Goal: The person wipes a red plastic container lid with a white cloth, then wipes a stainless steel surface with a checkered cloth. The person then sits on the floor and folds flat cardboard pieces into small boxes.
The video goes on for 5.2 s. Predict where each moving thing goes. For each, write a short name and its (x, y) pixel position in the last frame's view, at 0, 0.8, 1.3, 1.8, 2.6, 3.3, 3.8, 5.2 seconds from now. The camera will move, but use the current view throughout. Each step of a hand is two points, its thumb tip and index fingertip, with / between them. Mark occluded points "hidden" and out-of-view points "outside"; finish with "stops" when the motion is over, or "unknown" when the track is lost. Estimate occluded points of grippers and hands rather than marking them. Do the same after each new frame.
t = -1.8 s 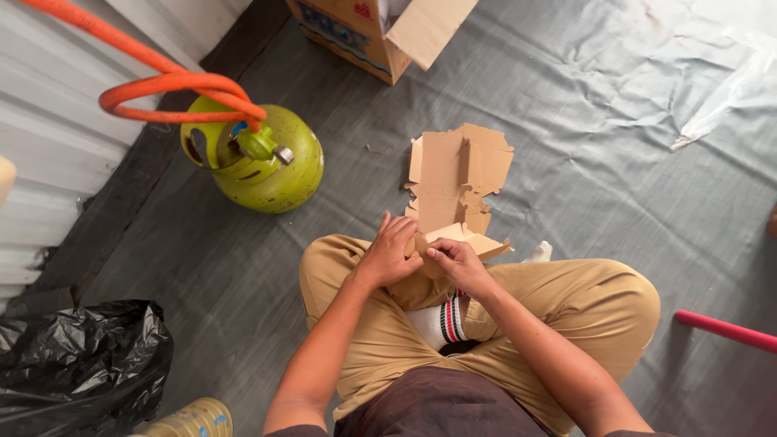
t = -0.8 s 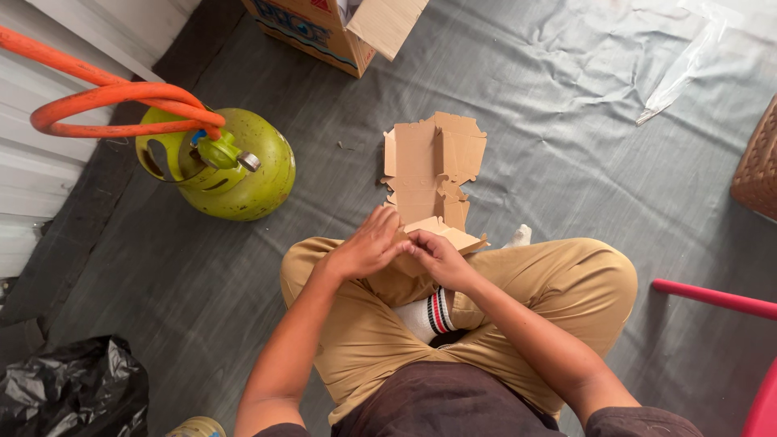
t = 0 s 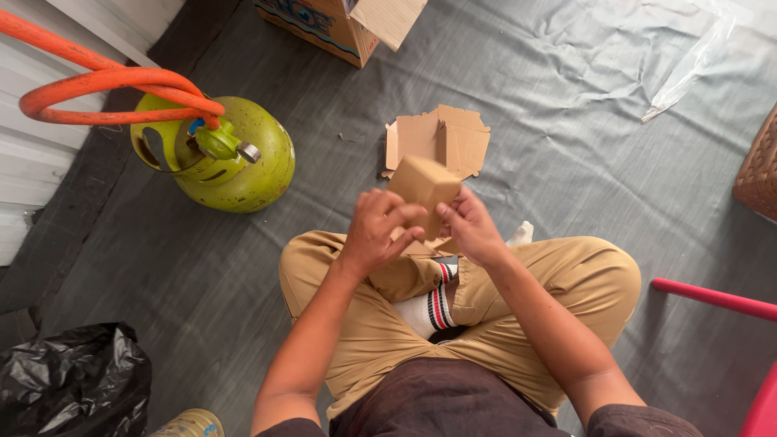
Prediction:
brown cardboard clamshell box: (422, 200) (466, 226) (476, 211) (479, 224) (454, 234) (498, 243) (503, 175) (447, 206)
left hand: (428, 235)/(421, 211) (422, 271)/(434, 260) (453, 258)/(434, 251) (449, 264)/(430, 258) (426, 273)/(408, 201) (414, 248)/(438, 202) (449, 288)/(443, 253) (389, 267)/(409, 227)
right hand: (440, 203)/(434, 188) (487, 232)/(479, 219) (479, 265)/(468, 249) (473, 270)/(463, 250) (469, 276)/(457, 262) (432, 260)/(433, 256) (479, 222)/(475, 211) (445, 244)/(432, 225)

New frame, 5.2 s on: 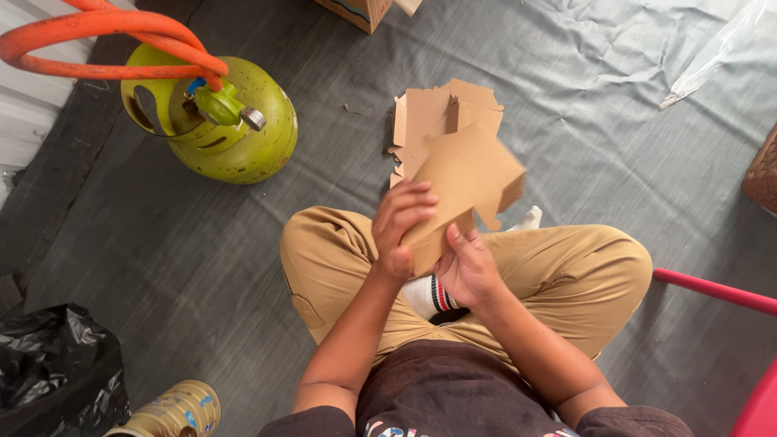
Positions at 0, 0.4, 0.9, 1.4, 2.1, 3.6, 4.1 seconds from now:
brown cardboard clamshell box: (464, 188) (467, 203) (436, 222) (440, 249) (443, 228) (464, 146) (465, 159)
left hand: (405, 250)/(425, 209) (435, 245)/(427, 204) (432, 247)/(425, 227) (421, 256)/(424, 245) (424, 241)/(422, 234) (442, 196)/(451, 125) (477, 219)/(429, 145)
right hand: (457, 227)/(444, 207) (445, 241)/(450, 212) (437, 253)/(436, 246) (434, 241)/(427, 247) (433, 225)/(424, 231) (452, 183)/(444, 182) (501, 167)/(453, 146)

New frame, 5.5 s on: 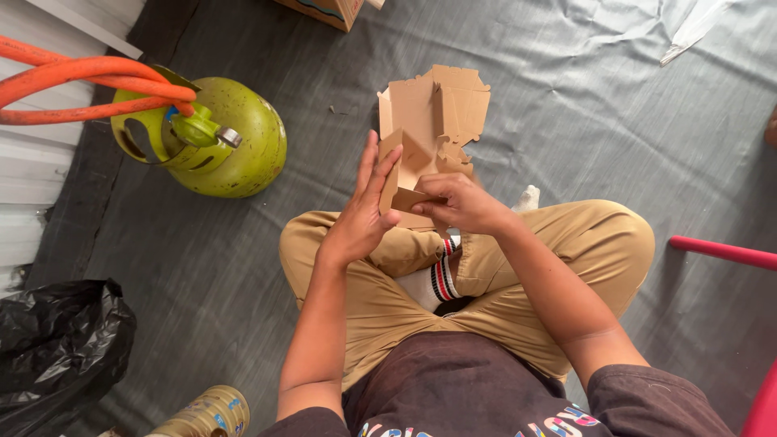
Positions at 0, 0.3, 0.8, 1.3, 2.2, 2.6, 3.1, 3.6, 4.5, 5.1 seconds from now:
brown cardboard clamshell box: (410, 180) (405, 196) (406, 207) (412, 223) (438, 147) (443, 145) (436, 175) (422, 165) (342, 147) (335, 151)
bunch of flat cardboard box blanks: (415, 118) (415, 118) (415, 118) (415, 118) (415, 118) (415, 118) (415, 118) (415, 118) (412, 149) (412, 151)
left hand: (401, 207)/(397, 146) (395, 204)/(396, 178) (392, 213)/(389, 185) (412, 200)/(394, 175) (417, 190)/(405, 189) (421, 192)/(413, 187) (424, 208)/(398, 133) (378, 179)/(405, 159) (355, 170)/(332, 152) (382, 166)/(388, 143)
right hand: (415, 206)/(423, 202) (408, 206)/(412, 210) (412, 210)/(409, 211) (412, 222)/(407, 214) (445, 196)/(443, 174) (448, 186)/(445, 168) (455, 193)/(442, 168) (425, 184)/(413, 180) (459, 162)/(465, 163) (464, 165)/(472, 153)

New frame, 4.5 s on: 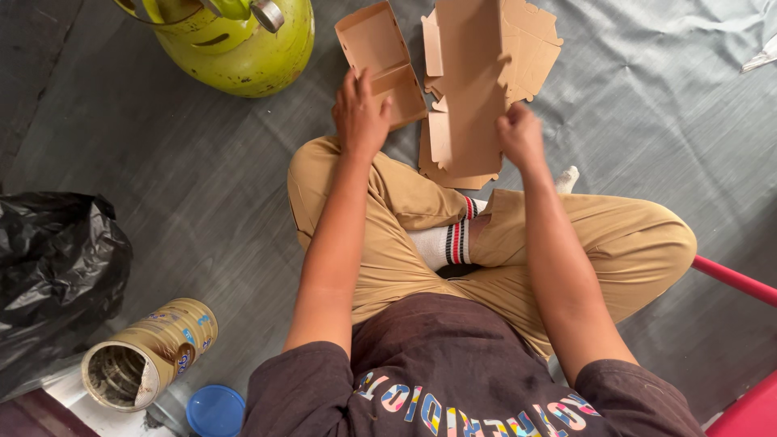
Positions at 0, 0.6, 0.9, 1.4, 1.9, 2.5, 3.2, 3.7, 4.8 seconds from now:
brown cardboard clamshell box: (469, 79) (495, 88) (500, 82) (519, 81) (505, 67) (573, 73) (616, 88) (644, 76) (685, 142)
bunch of flat cardboard box blanks: (461, 91) (486, 97) (496, 92) (521, 98) (501, 105) (490, 78) (530, 91) stops
left hand: (389, 99)/(368, 69) (440, 106)/(448, 78) (457, 113)/(450, 80) (484, 134)/(479, 97) (473, 131)/(471, 98) (433, 118)/(432, 87) (487, 159)/(501, 139) (486, 187)/(510, 165) (494, 210)/(493, 195)
right hand: (502, 119)/(507, 122) (521, 127)/(536, 116) (479, 136)/(530, 105) (473, 154)/(488, 132) (498, 130)/(501, 123) (593, 116)/(581, 105) (552, 124)/(559, 110) (533, 151)/(543, 128) (526, 196)/(529, 174)

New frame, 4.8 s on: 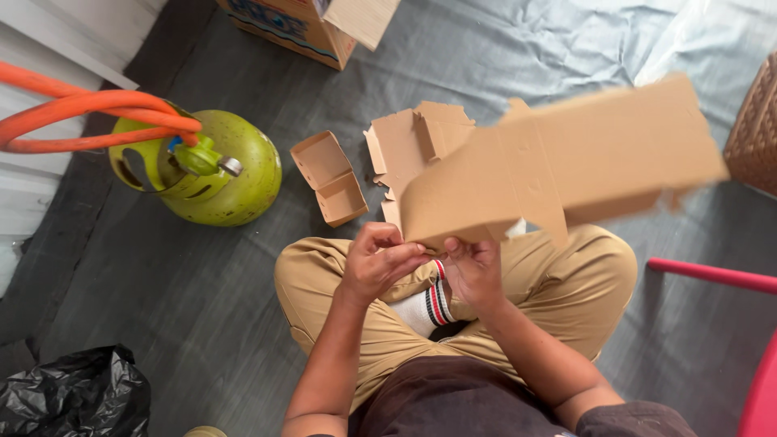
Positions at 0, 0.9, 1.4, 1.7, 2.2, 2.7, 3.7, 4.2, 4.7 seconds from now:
brown cardboard clamshell box: (546, 170) (537, 191) (493, 154) (481, 205) (396, 224) (404, 241) (427, 242) stops
left hand: (429, 261)/(418, 247) (430, 248)/(412, 244) (424, 276)/(411, 221) (405, 310)/(412, 246) (421, 254)/(404, 228) (416, 264)/(401, 252) (418, 284)/(421, 273) (416, 279)/(416, 269) (414, 276)/(412, 268)
right hand: (453, 242)/(449, 225) (449, 242)/(443, 228) (445, 253)/(436, 232) (440, 252)/(428, 234) (439, 266)/(431, 258) (432, 270)/(427, 265) (430, 267)/(428, 275) (430, 263)/(424, 269) (429, 261)/(426, 267)

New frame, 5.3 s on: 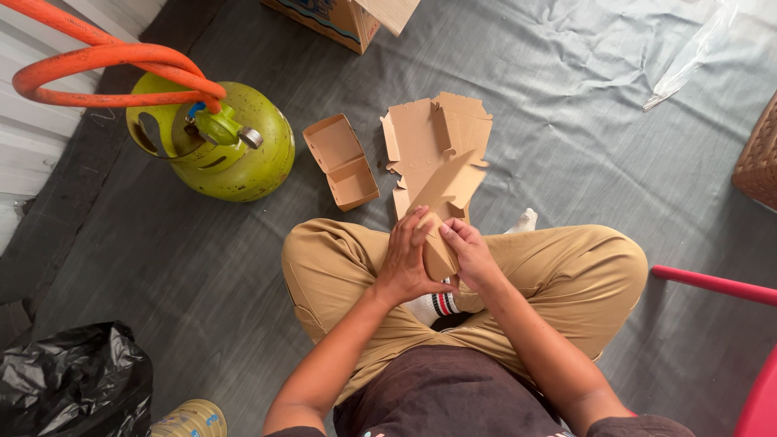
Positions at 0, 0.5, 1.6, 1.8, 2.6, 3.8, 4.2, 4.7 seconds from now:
brown cardboard clamshell box: (439, 218) (459, 201) (438, 245) (441, 247) (441, 244) (456, 193) (486, 220) (479, 219)
left hand: (455, 281)/(429, 218) (420, 233)/(399, 192) (410, 237)/(395, 239) (419, 246)/(411, 236) (410, 253)/(412, 235) (433, 250)/(448, 239) (445, 281)/(450, 255) (451, 249)/(437, 246)
right hand: (446, 229)/(441, 234) (430, 291)/(423, 231) (423, 255)/(416, 260) (421, 256)/(411, 259) (422, 251)/(416, 254) (463, 240)/(452, 227) (473, 253)/(470, 240) (459, 268)/(449, 256)

